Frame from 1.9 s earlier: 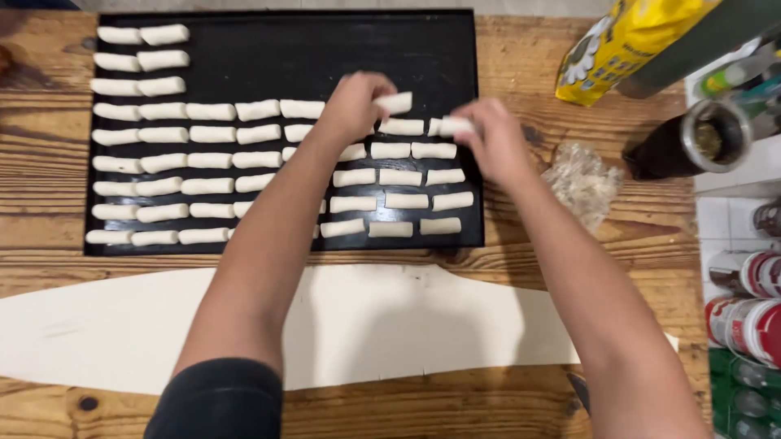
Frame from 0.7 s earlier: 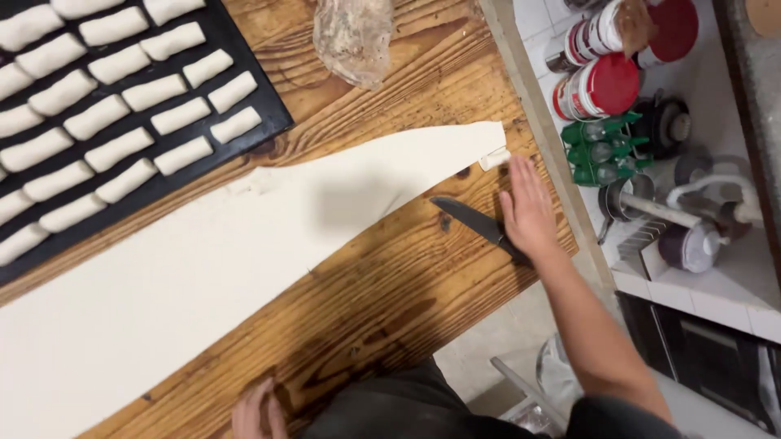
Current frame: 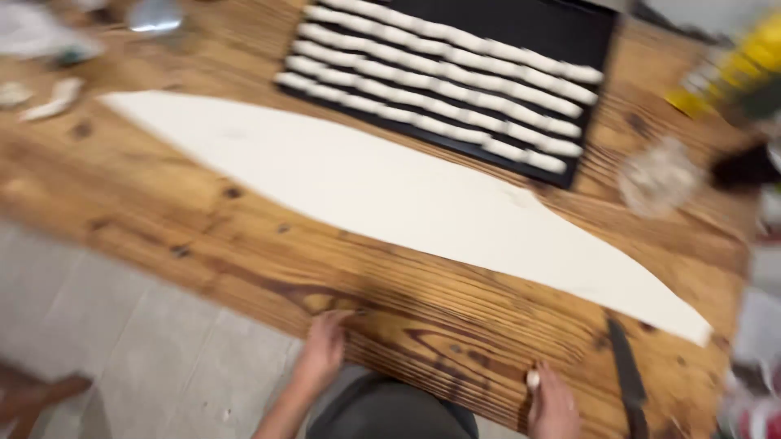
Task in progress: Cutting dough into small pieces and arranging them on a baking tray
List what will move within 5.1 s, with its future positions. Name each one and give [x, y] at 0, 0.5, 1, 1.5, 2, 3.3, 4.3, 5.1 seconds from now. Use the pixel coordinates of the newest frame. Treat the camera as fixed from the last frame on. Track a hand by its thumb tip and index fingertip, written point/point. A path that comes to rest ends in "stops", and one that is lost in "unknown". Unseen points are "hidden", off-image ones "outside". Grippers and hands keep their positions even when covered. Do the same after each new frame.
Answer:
small rolled dough piece: [533, 380] [520, 378] [506, 375] [491, 371] [408, 44] outside hidden hidden
long flat dough sheet: [397, 195] [397, 195] [397, 195] [397, 195] [397, 195] [397, 195] [323, 170] [332, 157]
left hand: [340, 330]/[352, 313] [217, 419]/[227, 392] outside/[155, 434] [130, 276]/[133, 257] [144, 158]/[130, 145] [114, 127]/[121, 130] [91, 119]/[102, 113] [211, 103]/[218, 92]
right hand: [542, 381]/[543, 362] [518, 327]/[567, 320] [490, 341]/[537, 337] [505, 362]/[516, 362] [427, 66]/[442, 53] [207, 238]/[206, 223] [164, 205]/[174, 188] [169, 163]/[184, 137]

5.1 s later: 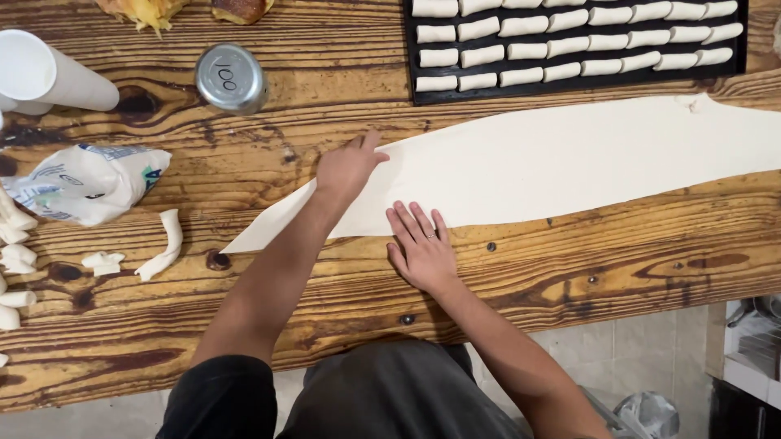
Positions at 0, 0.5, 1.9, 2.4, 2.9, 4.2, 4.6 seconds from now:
long flat dough sheet: [567, 159] [542, 167] [497, 183] [500, 176] [530, 164] [587, 158] [604, 159]
left hand: [387, 158]/[377, 140] [373, 226]/[377, 190] [304, 244]/[287, 204] [306, 237]/[294, 197] [350, 239]/[346, 198] [447, 225]/[451, 185] [484, 220]/[492, 182]
right hand: [388, 246]/[387, 212] [394, 247]/[389, 217] [307, 235]/[309, 192] [323, 206]/[337, 163] [374, 201]/[389, 162] [503, 174]/[527, 145] [527, 175]/[553, 148]

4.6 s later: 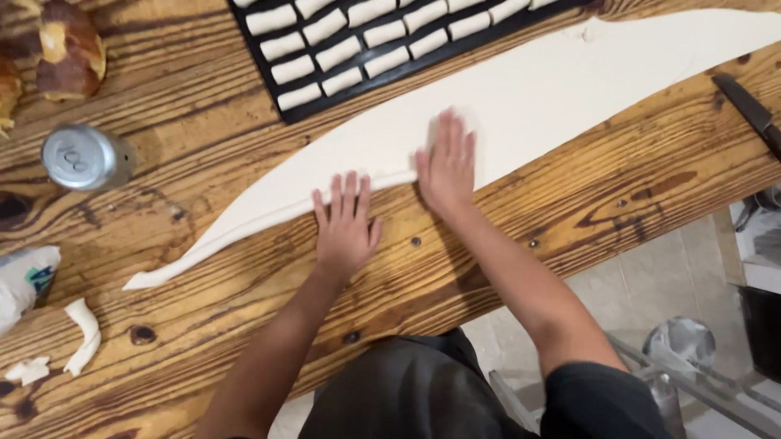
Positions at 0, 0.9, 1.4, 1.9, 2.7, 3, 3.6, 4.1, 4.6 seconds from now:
long flat dough sheet: [482, 119] [468, 112] [472, 111] [464, 105] [447, 113] [447, 113] [447, 113] [447, 113] [481, 105]
kitchen knife with dark handle: [757, 117] [757, 117] [757, 117] [757, 117] [757, 117] [757, 117] [776, 104] [710, 154] [664, 192]
left hand: [380, 219]/[374, 179] [437, 195]/[434, 157] [472, 186]/[468, 146] [491, 171]/[492, 130] [474, 216]/[483, 182] [453, 246]/[448, 212] [463, 229]/[464, 203] [652, 136]/[653, 120] [683, 102]/[691, 66]
right hand: [411, 159]/[429, 124] [453, 155]/[464, 117] [479, 138]/[491, 99] [504, 126]/[517, 83] [528, 233]/[541, 199] [528, 259]/[538, 226] outside [763, 154]/[759, 132] [712, 63]/[719, 46]

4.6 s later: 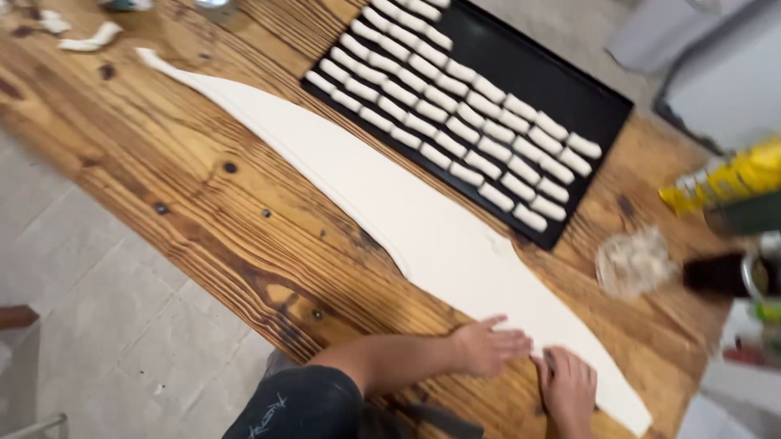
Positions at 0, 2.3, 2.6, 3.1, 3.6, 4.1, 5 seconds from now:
long flat dough sheet: [403, 219] hidden [394, 201] [384, 180] [388, 186] stops

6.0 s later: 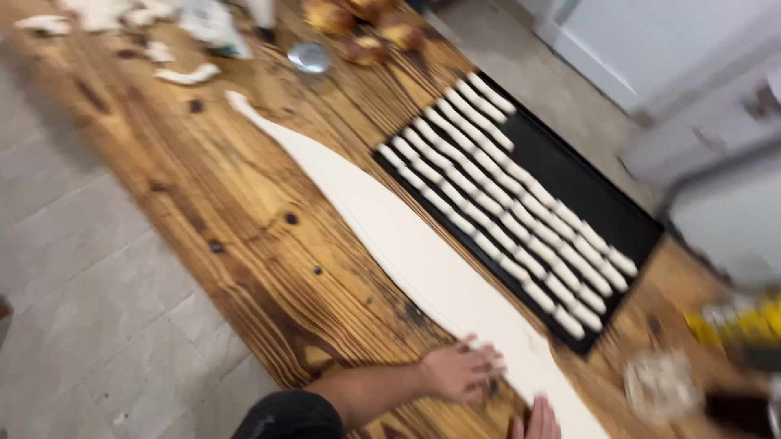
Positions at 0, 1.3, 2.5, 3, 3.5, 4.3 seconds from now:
long flat dough sheet: [421, 262] [403, 260] [414, 259] [417, 258] [426, 258] [402, 265]
left hand: [486, 395]/[507, 368] outside/[601, 436] outside [535, 437]/[546, 403] outside outside
right hand: [526, 408]/[544, 393] outside/[622, 432] outside unknown

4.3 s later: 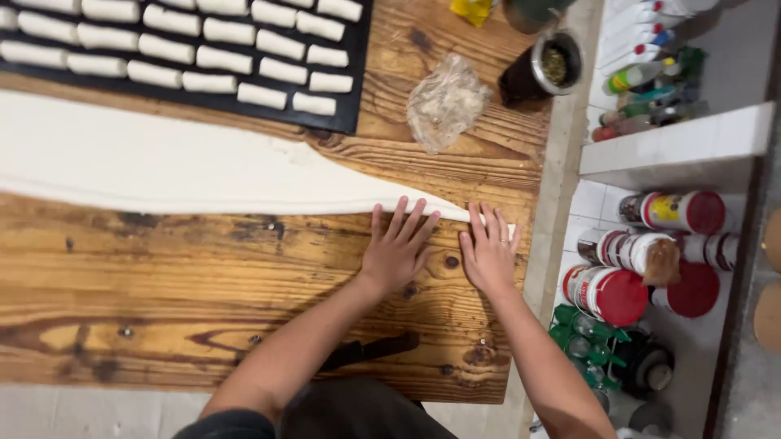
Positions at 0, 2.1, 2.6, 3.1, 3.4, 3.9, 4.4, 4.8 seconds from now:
long flat dough sheet: [122, 161] [107, 134] stops
kitchen knife with dark handle: [362, 351] hidden hidden hidden [41, 122] outside outside [40, 136]
left hand: [428, 251]/[437, 215] [52, 332]/[34, 309] outside outside outside outside outside outside

